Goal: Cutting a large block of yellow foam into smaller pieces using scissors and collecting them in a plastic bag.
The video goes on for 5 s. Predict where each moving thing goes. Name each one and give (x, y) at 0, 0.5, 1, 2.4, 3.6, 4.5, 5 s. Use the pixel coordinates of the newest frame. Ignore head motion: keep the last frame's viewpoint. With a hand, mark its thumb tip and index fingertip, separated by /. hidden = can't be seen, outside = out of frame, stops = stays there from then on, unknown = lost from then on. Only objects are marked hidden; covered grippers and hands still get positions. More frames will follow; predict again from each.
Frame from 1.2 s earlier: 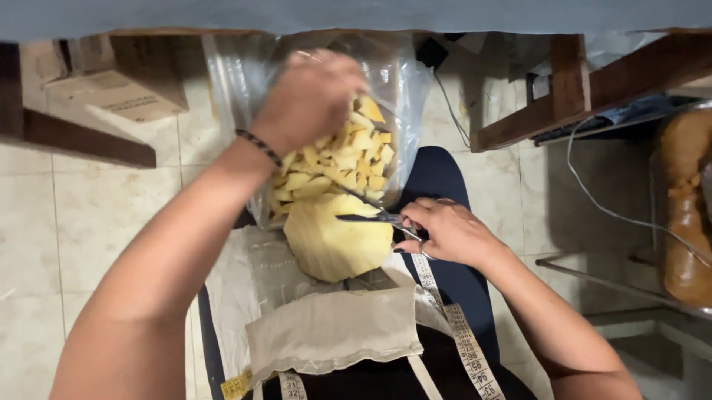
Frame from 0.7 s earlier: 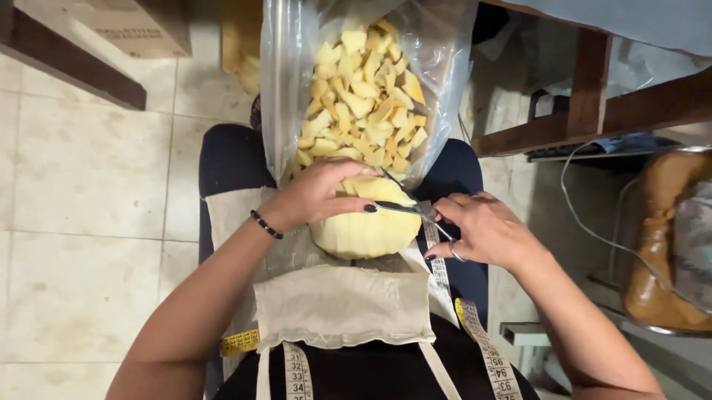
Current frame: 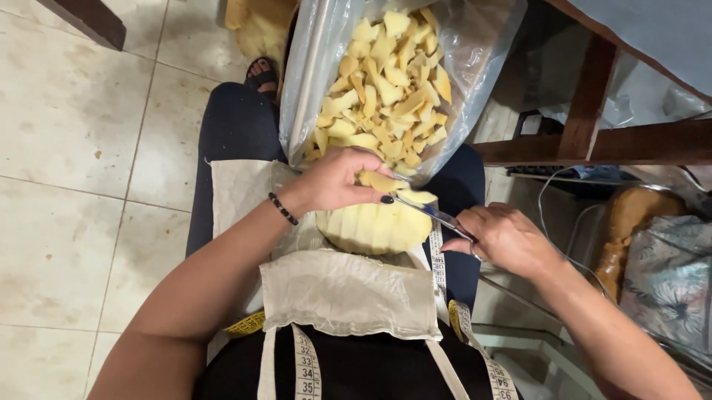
large yellow foam block: (374, 217) (371, 194) (377, 198) (375, 207) (358, 172) (380, 154) (404, 121)
metal scissors: (436, 216) (443, 182) (438, 109) (433, 223) (405, 175) (484, 158) (481, 163)
left hand: (386, 204)/(388, 179) (382, 171)/(384, 139) (386, 176)/(399, 152) (380, 223)/(374, 199) (379, 154)/(380, 127) (370, 173)/(383, 148) (377, 163)/(390, 156)
right hand: (447, 250)/(469, 234) (445, 229)/(455, 202) (439, 136)/(449, 126) (421, 273)/(438, 234) (400, 216)/(423, 200) (530, 185)/(431, 165) (434, 185)/(436, 175)

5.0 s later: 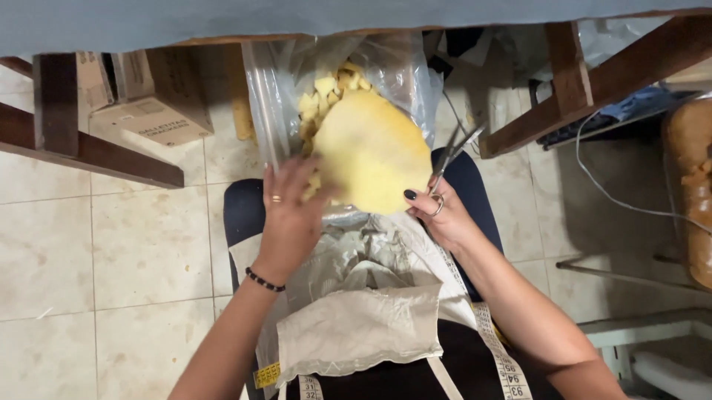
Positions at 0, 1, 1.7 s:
large yellow foam block: (372, 152) (340, 214) (331, 209)
metal scissors: (446, 159) (387, 179) (394, 168)
left hand: (330, 199)/(334, 190) (326, 208)/(319, 177) (319, 198)/(304, 170)
right hand: (411, 195)/(414, 186) (394, 226)/(411, 190) (403, 204)/(420, 182)

